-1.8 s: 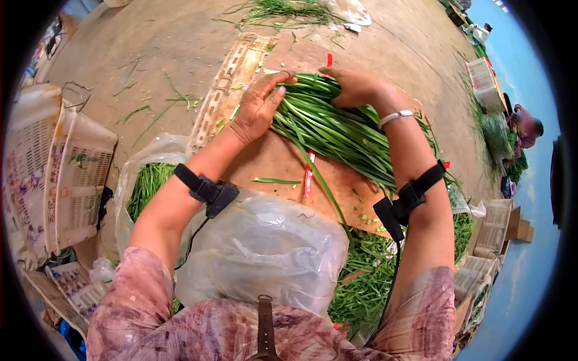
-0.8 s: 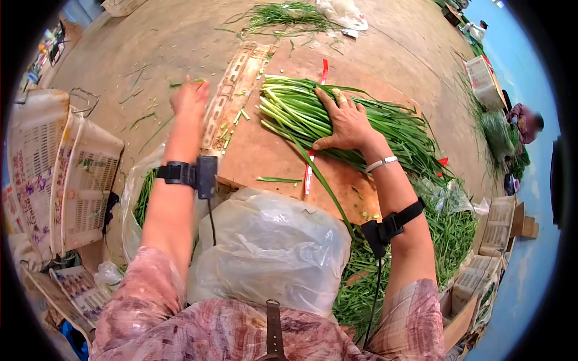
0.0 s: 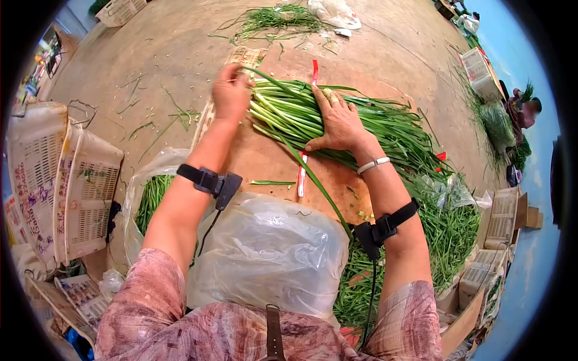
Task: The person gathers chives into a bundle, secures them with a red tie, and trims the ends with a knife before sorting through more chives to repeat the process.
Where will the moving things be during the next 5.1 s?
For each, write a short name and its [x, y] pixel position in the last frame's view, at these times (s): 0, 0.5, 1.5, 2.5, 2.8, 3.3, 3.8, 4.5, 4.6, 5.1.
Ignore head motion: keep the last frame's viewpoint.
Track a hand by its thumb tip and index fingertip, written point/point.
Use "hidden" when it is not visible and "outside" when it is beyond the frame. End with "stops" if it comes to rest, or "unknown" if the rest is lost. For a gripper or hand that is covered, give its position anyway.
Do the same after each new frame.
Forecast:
left hand: [245, 72]/[244, 63] [302, 77]/[297, 63] [311, 82]/[306, 54] [306, 112]/[313, 94] [196, 126]/[195, 112] [165, 238]/[157, 236] [195, 194]/[168, 182] [187, 198]/[158, 185] [192, 196]/[165, 184] [188, 191]/[165, 181]
right hand: [309, 149]/[316, 85] [309, 148]/[314, 86] [310, 145]/[318, 87] [415, 139]/[415, 131] [435, 176]/[432, 169] [329, 174]/[328, 165] [275, 180]/[278, 173] [278, 186]/[280, 180] [277, 185]/[279, 179] [281, 187]/[285, 180]

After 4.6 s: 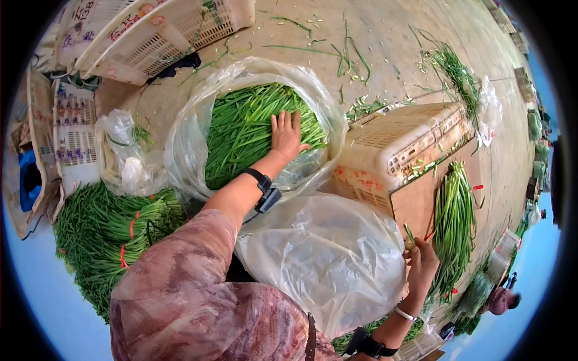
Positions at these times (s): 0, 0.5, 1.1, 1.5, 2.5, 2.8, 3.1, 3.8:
handful of green chives: hidden hidden hidden hidden [279, 144] [278, 146] [280, 154] [278, 156]
left hand: [308, 143]/[296, 109] [309, 135]/[294, 102] [303, 132]/[297, 107] [286, 120]/[283, 101] [300, 154]/[297, 121] [293, 165]/[290, 125] [286, 150]/[295, 120] [293, 139]/[291, 124]
right hand: [416, 244]/[415, 237] [416, 248]/[416, 241] [416, 250]/[419, 241] [430, 248]/[433, 237] [291, 132]/[306, 130] [297, 133]/[304, 133] stops

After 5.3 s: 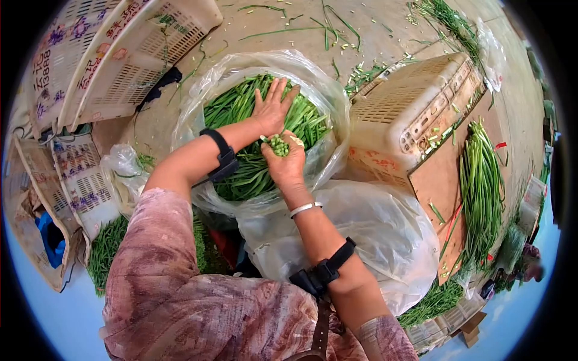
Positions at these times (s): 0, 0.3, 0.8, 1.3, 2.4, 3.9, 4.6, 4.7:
handful of green chives: [257, 167] [261, 168] [255, 172] [482, 170] outside outside [427, 346] [427, 344]

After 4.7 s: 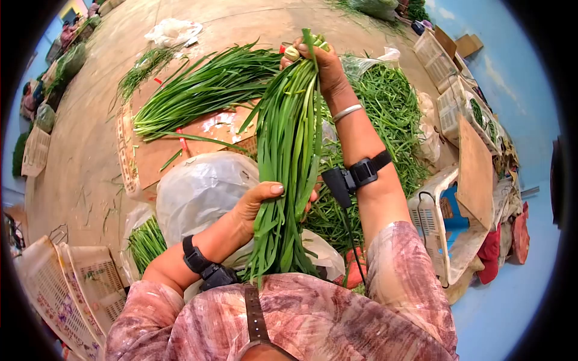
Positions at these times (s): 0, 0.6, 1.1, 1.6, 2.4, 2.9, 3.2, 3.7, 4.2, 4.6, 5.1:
handful of green chives: [289, 153] [304, 150] [308, 139] [276, 126] [247, 154] [244, 149] [220, 153] [224, 146] [211, 167] stops
left hand: [276, 184]/[310, 184] [298, 187]/[316, 172] [288, 179]/[292, 155] [240, 164]/[255, 127] [207, 190]/[224, 153] [203, 174]/[211, 146] [186, 166]/[190, 132] [184, 164]/[185, 133] [179, 173]/[175, 145] [179, 169]/[171, 146] [178, 167]/[161, 145]
right hand: [302, 44]/[296, 44] [391, 72]/[348, 67] [382, 111]/[375, 100] [379, 114]/[357, 99] [395, 120]/[387, 118] [316, 138]/[312, 118] [337, 125]/[333, 128] [301, 129]/[305, 105] [303, 164]/[299, 165] [266, 137]/[269, 120] [270, 170]/[264, 157]

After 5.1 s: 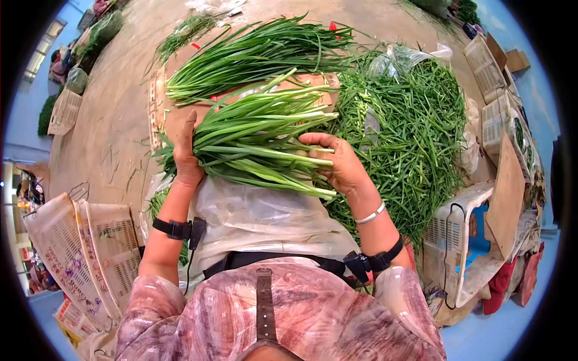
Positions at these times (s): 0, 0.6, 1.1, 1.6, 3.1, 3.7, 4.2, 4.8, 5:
handful of green chives: [248, 140] [239, 140] [226, 136] [229, 140] [245, 149] [252, 159] [249, 170] [253, 123] [257, 118]
left hand: [208, 136]/[192, 112] [197, 130]/[179, 110] [198, 134]/[187, 113] [190, 130]/[194, 124] [211, 138]/[203, 114] [214, 142]/[213, 120] [212, 146]/[214, 127] [220, 128]/[221, 97] [218, 152]/[229, 122]
right hand: [308, 153]/[303, 137] [374, 147]/[382, 133] [309, 133]/[303, 142] [366, 137]/[379, 120] [295, 116]/[293, 112] [365, 138]/[363, 122] [372, 154]/[373, 147] [364, 57]/[364, 40] [375, 6]/outside

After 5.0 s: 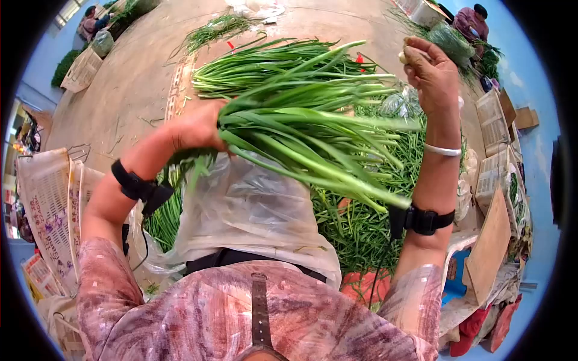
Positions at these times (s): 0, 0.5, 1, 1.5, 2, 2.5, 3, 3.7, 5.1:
handful of green chives: [280, 126] [256, 160] [257, 167] [259, 170] [257, 171] [260, 168] [261, 148] [264, 153] [240, 170]
left hand: [238, 148]/[253, 123] [220, 187]/[228, 180] [225, 184]/[232, 161] [227, 184]/[231, 162] [228, 183]/[232, 163] [230, 182]/[233, 162] [234, 163]/[232, 140] [236, 167]/[234, 146] [222, 202]/[243, 193]
right hand: [405, 54]/[405, 45] [339, 111]/[332, 100] [334, 157]/[329, 150] [325, 168]/[312, 154] [321, 119]/[305, 106] [392, 141]/[394, 129] [320, 152]/[330, 151] [373, 131]/[390, 115] [326, 138]/[323, 133]

